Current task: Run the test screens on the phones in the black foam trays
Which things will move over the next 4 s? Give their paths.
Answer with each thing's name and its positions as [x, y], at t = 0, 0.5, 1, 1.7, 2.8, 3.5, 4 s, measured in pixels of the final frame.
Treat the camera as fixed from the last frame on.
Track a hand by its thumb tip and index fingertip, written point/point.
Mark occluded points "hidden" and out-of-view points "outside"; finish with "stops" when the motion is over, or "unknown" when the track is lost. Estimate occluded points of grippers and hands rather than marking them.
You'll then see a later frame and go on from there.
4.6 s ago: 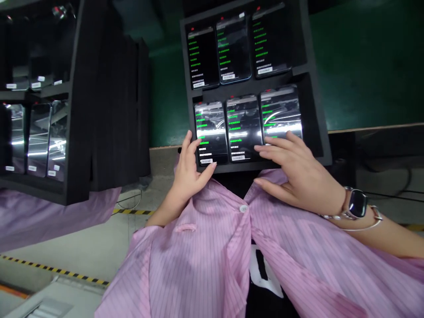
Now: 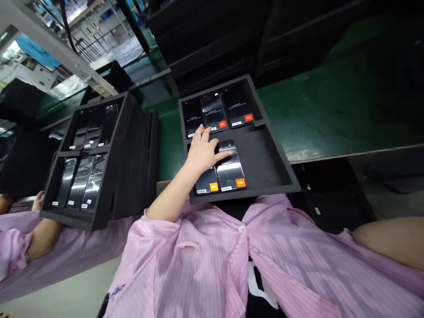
black smartphone: hidden [292, 141] [260, 157] [255, 156] stops
black smartphone: [229, 165] [220, 161] [203, 154] [229, 163] stops
black smartphone: [193, 117] [193, 117] [193, 117] [192, 122] [188, 114] [119, 98] [195, 120]
black smartphone: [238, 105] [238, 105] [238, 105] [236, 114] hidden [239, 94] [240, 107]

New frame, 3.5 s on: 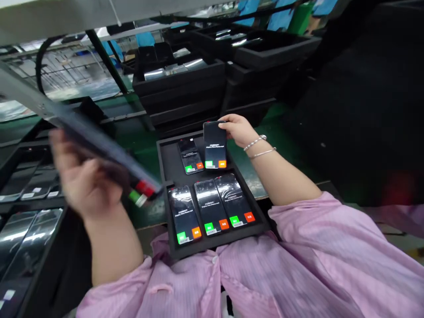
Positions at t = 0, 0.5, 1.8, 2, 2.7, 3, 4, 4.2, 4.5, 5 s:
black smartphone: [106, 152] [177, 161] stops
black smartphone: [215, 145] [214, 152] [215, 155] stops
left hand: [134, 146]/[131, 131] [170, 156]/[164, 140] [183, 236]/[177, 210] [184, 235]/[177, 211] [194, 247]/[188, 227] [199, 235]/[186, 211] [190, 225]/[186, 211] [190, 225]/[186, 211] [190, 226]/[182, 207] [202, 174]/[195, 163]
right hand: [218, 125]/[220, 122] [207, 135]/[207, 132] [231, 243]/[216, 244] [238, 240]/[226, 238] [235, 246]/[230, 227] [223, 226]/[224, 209] [210, 244]/[205, 221] [213, 245]/[211, 214] [238, 233]/[235, 205] [209, 164]/[209, 149]

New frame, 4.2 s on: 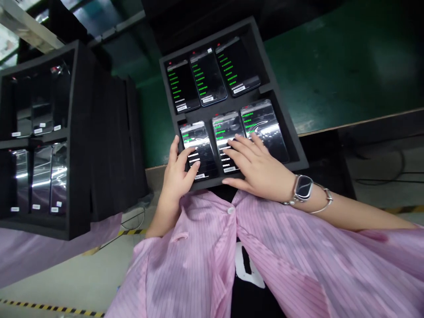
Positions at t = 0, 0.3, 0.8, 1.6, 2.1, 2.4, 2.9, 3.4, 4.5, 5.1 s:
black foam tray: [223, 106] [223, 106] [223, 106] [223, 106] [223, 106] [223, 106] [223, 106] [223, 106] [229, 95] [225, 109]
black smartphone: [264, 129] [264, 129] [264, 129] [264, 129] [264, 129] [264, 129] [264, 129] [264, 129] [288, 116] [265, 132]
black smartphone: [229, 141] [229, 141] [229, 141] [229, 141] [229, 141] [229, 141] [229, 141] [229, 141] [241, 133] [233, 143]
left hand: [200, 162]/[194, 149] [199, 163]/[190, 145] [215, 102]/[205, 88] [190, 159]/[179, 135] [197, 168]/[183, 148] [200, 169]/[191, 155] [201, 170]/[192, 154] [199, 169]/[190, 152] [200, 195]/[166, 157] [230, 201]/[225, 170]
right hand: [224, 180]/[223, 150] [256, 167]/[257, 137] [226, 88]/[227, 62] [312, 104]/[292, 82] [231, 89]/[237, 65] [275, 69]/[268, 28] [241, 160]/[229, 154] [290, 149]/[276, 148] outside/[339, 90] [287, 172]/[274, 166]

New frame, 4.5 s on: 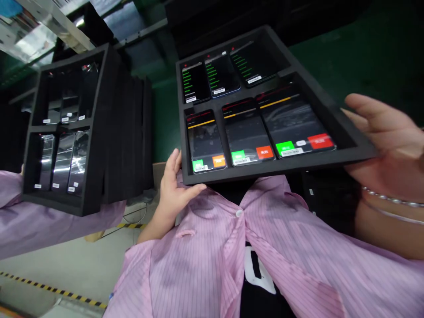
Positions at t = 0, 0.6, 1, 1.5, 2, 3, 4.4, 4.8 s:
black foam tray: [238, 95] [233, 110] [233, 110] [233, 110] [233, 110] [238, 92] [235, 98] [233, 97]
black smartphone: [293, 118] [271, 134] [271, 134] [271, 134] [271, 134] [298, 120] [288, 126] [286, 124]
black smartphone: [246, 132] [239, 142] [239, 142] [239, 142] [239, 142] [243, 135] [243, 137] [239, 138]
black smartphone: [254, 64] [249, 73] [249, 73] [249, 73] [249, 73] [257, 52] [253, 64] [250, 62]
left hand: [202, 188]/[174, 150] [230, 198]/[228, 167] [236, 191]/[231, 160] [211, 173]/[202, 157] [207, 171]/[201, 154] [180, 155]/[177, 137] [180, 160]/[174, 141] [185, 157]/[177, 136]
right hand: outside/[346, 96] [289, 174]/[277, 167] [279, 172]/[272, 168] [248, 179]/[239, 166] [278, 164]/[274, 147] [334, 126]/[330, 87] [325, 134]/[335, 96] [328, 130]/[343, 87]

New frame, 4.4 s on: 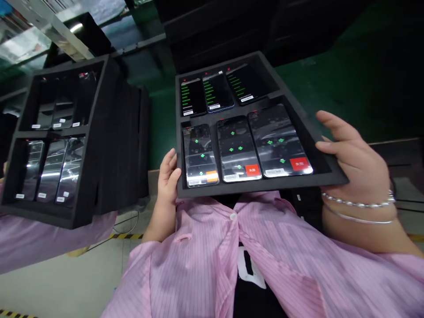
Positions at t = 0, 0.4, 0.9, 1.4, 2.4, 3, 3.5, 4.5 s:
black foam tray: [231, 112] [229, 112] [226, 122] stops
black smartphone: [278, 140] [277, 138] [263, 147] [256, 151] stops
black smartphone: [238, 148] [236, 149] [231, 154] [228, 155] stops
black smartphone: [246, 84] [242, 83] [232, 88] [222, 71] stops
left hand: [179, 169]/[173, 150] [183, 166]/[175, 145] [189, 170]/[185, 153] [192, 136]/[187, 125] [182, 104]/[182, 93] [180, 106]/[180, 88] [196, 59]/[193, 69] [189, 53]/[191, 66]
right hand: [310, 148]/[316, 116] [312, 145]/[322, 110] [287, 157]/[290, 137] [239, 122]/[236, 107] [221, 96]/[209, 90] [243, 78]/[234, 82] [231, 52]/[232, 60] [203, 53]/[210, 62]

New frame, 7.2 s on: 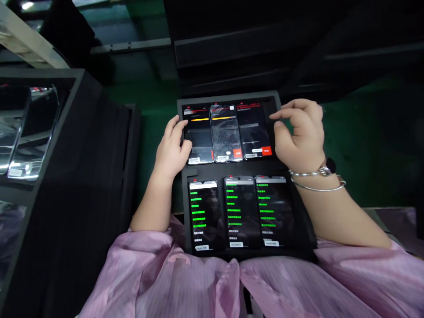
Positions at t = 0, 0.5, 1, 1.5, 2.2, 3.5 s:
black foam tray: [237, 169] [237, 169] [237, 169] [237, 169] [237, 170] [252, 178]
black smartphone: [275, 211] [275, 211] [275, 211] [275, 211] [276, 213] [293, 224]
black smartphone: [241, 212] [241, 212] [241, 212] [241, 212] [239, 212] [253, 218]
left hand: [185, 142]/[188, 121] [184, 143]/[189, 122] [185, 143]/[189, 123] [186, 143]/[190, 123] [177, 215]/[174, 187] [204, 178]/[194, 159]
right hand: [277, 125]/[269, 121] [255, 131]/[251, 136] [248, 148]/[256, 115] [270, 129]/[259, 130] unknown

